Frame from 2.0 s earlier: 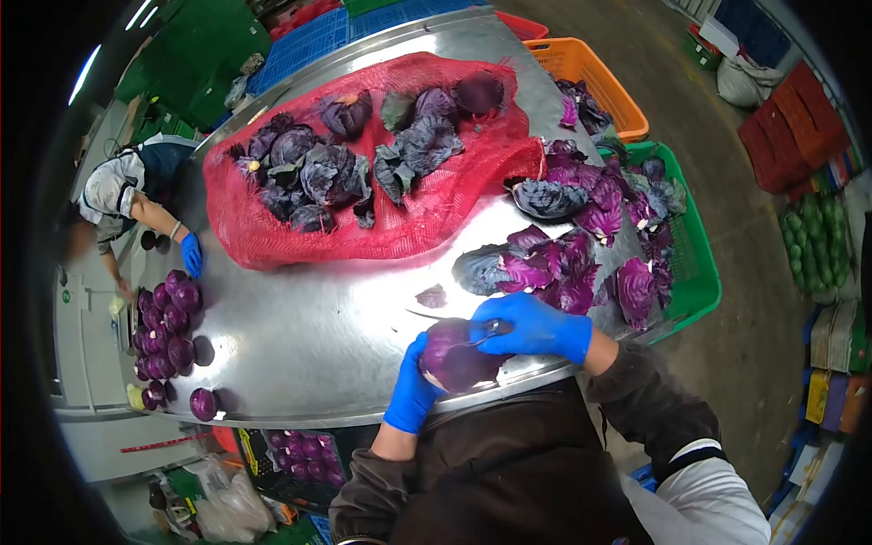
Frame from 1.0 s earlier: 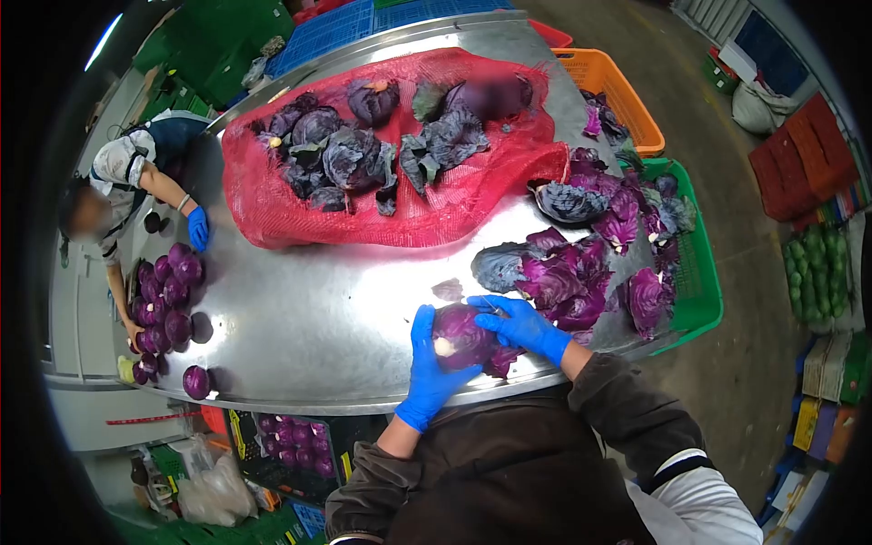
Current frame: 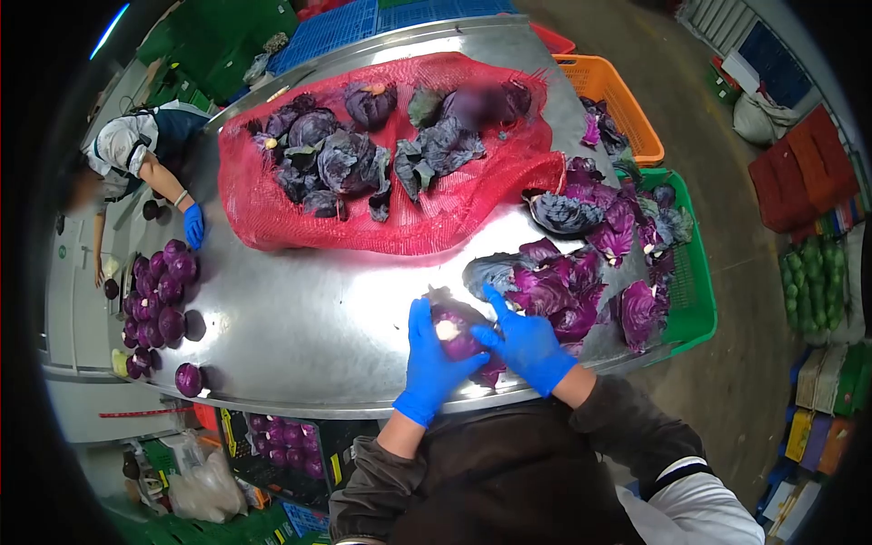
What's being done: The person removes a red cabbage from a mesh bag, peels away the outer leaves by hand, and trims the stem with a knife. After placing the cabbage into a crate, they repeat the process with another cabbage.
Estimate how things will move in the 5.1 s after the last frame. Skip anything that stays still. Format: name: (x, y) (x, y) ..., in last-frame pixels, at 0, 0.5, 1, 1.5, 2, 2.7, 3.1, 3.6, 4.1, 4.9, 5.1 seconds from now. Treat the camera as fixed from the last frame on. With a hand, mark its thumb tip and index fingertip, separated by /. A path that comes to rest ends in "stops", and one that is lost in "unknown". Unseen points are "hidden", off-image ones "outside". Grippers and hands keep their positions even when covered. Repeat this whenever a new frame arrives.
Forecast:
red cabbage: (459, 334) (460, 325) (448, 351) (439, 353) (442, 347) (449, 354) (450, 354) (444, 359) (427, 354) (437, 353) (445, 352)
curved knife: hidden hidden hidden (470, 294) (434, 315) (433, 345) (426, 351) (471, 333) (469, 303) (420, 345) (426, 332)
left hand: (483, 354)/(427, 301) (494, 351)/(440, 298) (474, 380)/(413, 325) (463, 386)/(411, 324) (453, 375)/(418, 321) (461, 369)/(439, 321) (460, 359)/(439, 316) (446, 375)/(428, 326) (422, 359)/(407, 323) (417, 336)/(426, 331) (431, 334)/(437, 330)
right hand: (477, 333)/(489, 287) (483, 317)/(486, 294) (498, 283)/(516, 272) (480, 327)/(488, 318) (448, 348)/(449, 318) (466, 351)/(470, 334) (459, 355)/(469, 341) (482, 348)/(481, 335) (477, 341)/(479, 316) (454, 368)/(446, 334) (458, 363)/(455, 333)

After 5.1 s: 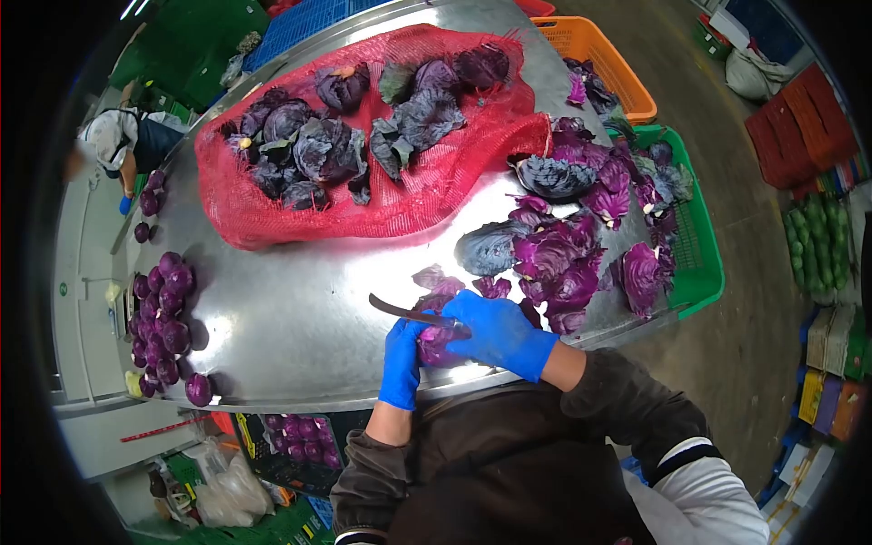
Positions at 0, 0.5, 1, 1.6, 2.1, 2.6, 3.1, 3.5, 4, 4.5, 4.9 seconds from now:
red cabbage: (439, 334) (446, 344) (447, 366) (490, 382) (472, 410) (414, 438) (424, 434) (421, 433) (388, 448) (336, 473) (320, 476)
curved knife: (416, 315) (467, 354) (437, 349) (485, 304) (471, 422) (391, 425) (386, 434) (425, 401) (360, 429) (304, 448) (259, 353)
purple cabbage leaf: hidden hidden (459, 325) (491, 327) (500, 323) stops
left hand: (424, 315)/(431, 311) (423, 326)/(434, 316) (457, 356)/(462, 331) (478, 357)/(498, 335) (444, 380)/(476, 368) (438, 426)/(442, 406) (440, 414)/(447, 396) (405, 400)/(427, 393) (393, 434)/(404, 415) (328, 451)/(339, 447) (306, 475)/(313, 454)
right hand: (452, 344)/(446, 314) (477, 375)/(469, 357) (474, 381)/(447, 334) (503, 370)/(487, 354) (508, 417)/(486, 399) (431, 445)/(418, 422) (420, 450)/(411, 423) (424, 433)/(422, 423) (386, 445)/(389, 434) (322, 472)/(327, 466) (274, 377)/(274, 366)

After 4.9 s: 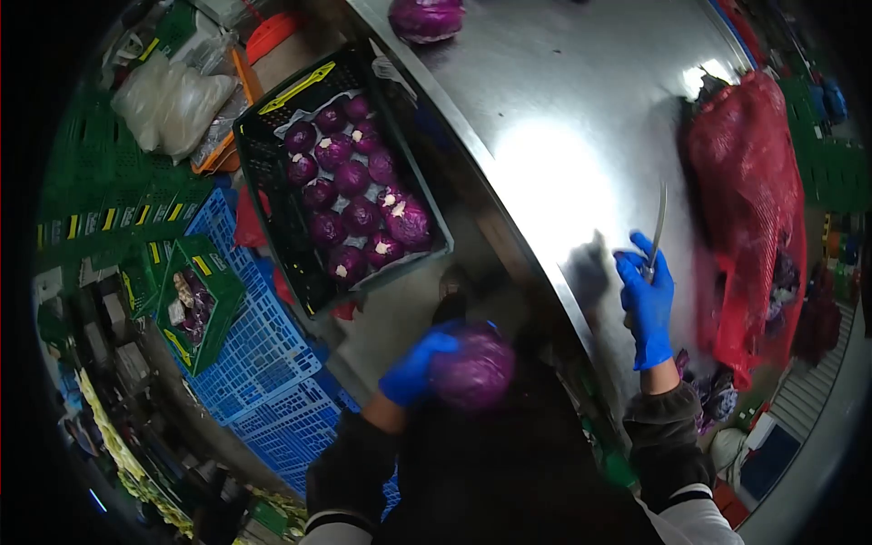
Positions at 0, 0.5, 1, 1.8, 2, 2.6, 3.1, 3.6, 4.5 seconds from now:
red cabbage: (471, 367) (365, 250) hidden hidden hidden hidden hidden hidden hidden
red cabbage with dark outer leaves: (756, 241) (756, 241) (756, 241) (756, 241) (756, 239) (743, 226) (697, 362) (679, 360) (679, 357)
curved knife: (657, 238) (658, 259) (648, 252) (693, 415) (699, 425) (700, 414) (712, 395) hidden hidden
left hand: (451, 341)/(479, 324) (373, 242)/(351, 228) (380, 244)/(375, 230) (782, 311)/(788, 298) (776, 271)/(773, 244) (773, 256)/(772, 224) (722, 407)/(736, 356) (698, 395)/(713, 356) (712, 383)/(715, 357)
right hand: (624, 263)/(627, 249) (624, 275)/(618, 280) (623, 271)/(616, 279) (688, 416)/(691, 408) (690, 424)/(692, 418) (696, 417)/(697, 408) (708, 404)/(705, 385) (692, 421)/(693, 415) (679, 402)/(674, 398)

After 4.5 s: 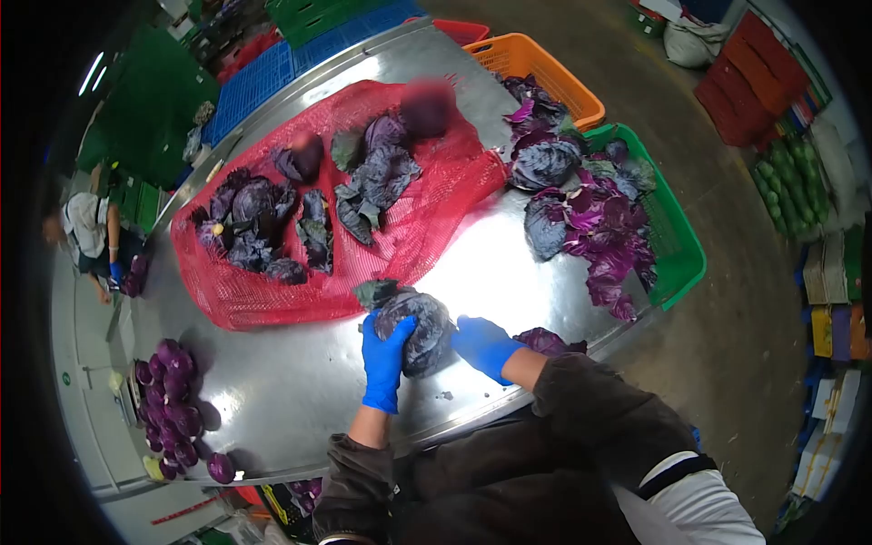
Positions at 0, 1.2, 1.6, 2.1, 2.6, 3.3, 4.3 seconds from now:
red cabbage with dark outer leaves: (414, 332) (434, 365) (456, 355) (462, 354) (469, 339) (472, 352) (476, 338)
curved knife: hidden (565, 241) (520, 257) (454, 280) hidden hidden (492, 306)
cupped dark cabbage leaf: hidden hidden (453, 349) (454, 310) (510, 251) stops
left hand: (412, 320)/(390, 307) (433, 377)/(404, 346) (461, 369)/(404, 341) (482, 384)/(426, 330) (496, 363)/(438, 313) (485, 384)/(442, 323) (502, 354)/(441, 315)
right hand: (459, 343)/(462, 339) (556, 262)/(562, 239) (464, 352)/(465, 311) (471, 287)/(478, 286) (481, 337)/(480, 293) (481, 311)/(489, 282) (499, 333)/(510, 307)

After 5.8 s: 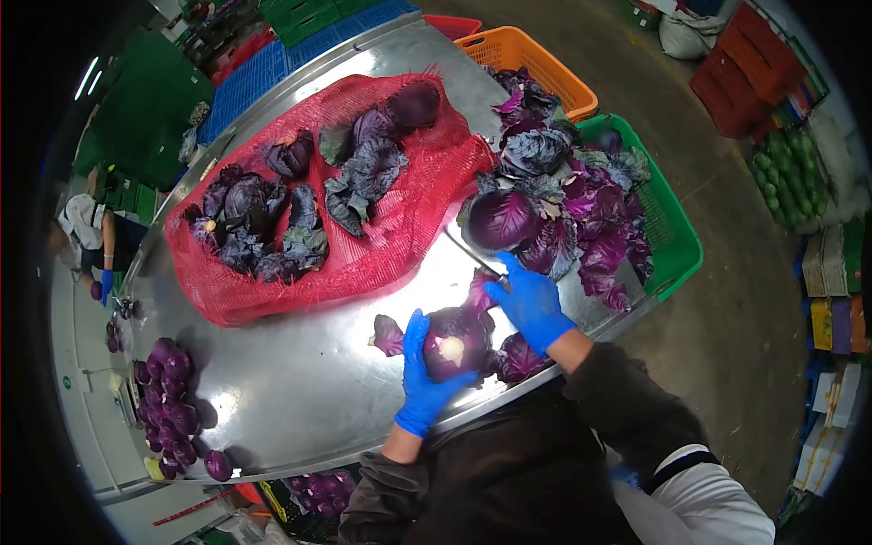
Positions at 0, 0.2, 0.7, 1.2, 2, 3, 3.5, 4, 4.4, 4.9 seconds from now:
red cabbage with dark outer leaves: (454, 343) (445, 344) (457, 352) (451, 388) (438, 377) (415, 379) (426, 344) (436, 353) (427, 366) (435, 374)
curved knife: (476, 256) (441, 312) (410, 329) (450, 288) (425, 354) (469, 292) (448, 286) (427, 280) (445, 271) (426, 300)
left hand: (473, 373)/(418, 320) (467, 366)/(418, 316) (466, 366)/(430, 313) (473, 406)/(429, 367) (450, 393)/(406, 341) (377, 378)/(405, 359) (459, 362)/(399, 320) (470, 368)/(403, 330) (453, 391)/(393, 348) (463, 399)/(388, 344)
right hand: (488, 293)/(499, 261) (469, 332)/(466, 279) (448, 326)/(451, 310) (467, 325)/(482, 301) (458, 362)/(456, 344) (472, 326)/(474, 298) (437, 347)/(438, 292) (439, 297)/(448, 286) (445, 302)/(455, 278) (434, 338)/(426, 315)

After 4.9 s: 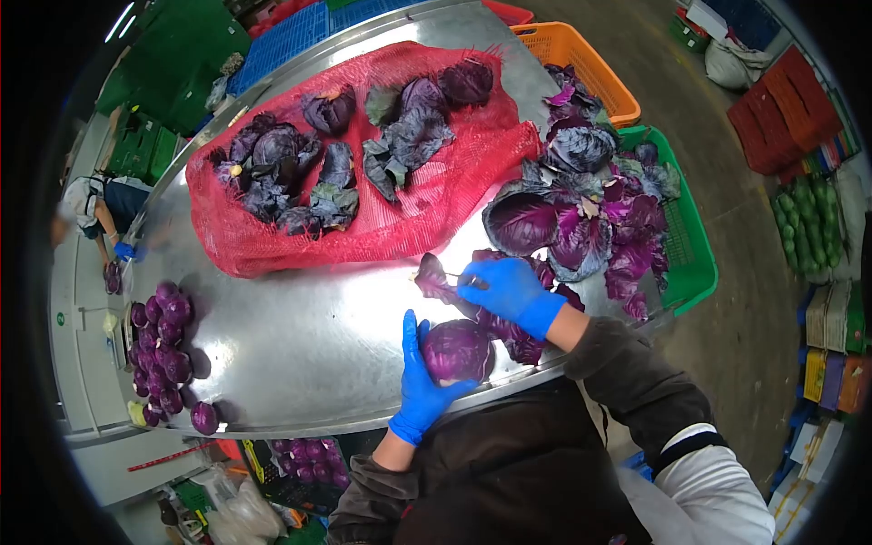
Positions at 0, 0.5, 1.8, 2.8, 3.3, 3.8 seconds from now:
red cabbage with dark outer leaves: (456, 353) (456, 366) (417, 329) (407, 352) (410, 342) (399, 355)
curved knife: (456, 277) (487, 252) (531, 225) (399, 354) (444, 337) (460, 346)
left hand: (481, 382)/(411, 316) (473, 395)/(415, 332) (419, 335)/(413, 307) (375, 361)/(402, 330) (375, 351)/(399, 322) (398, 356)/(409, 324)
right hand: (459, 316)/(454, 292) (502, 278)/(505, 267) (544, 259)/(543, 234) (440, 363)/(443, 340) (447, 346)/(453, 339) (449, 361)/(440, 325)

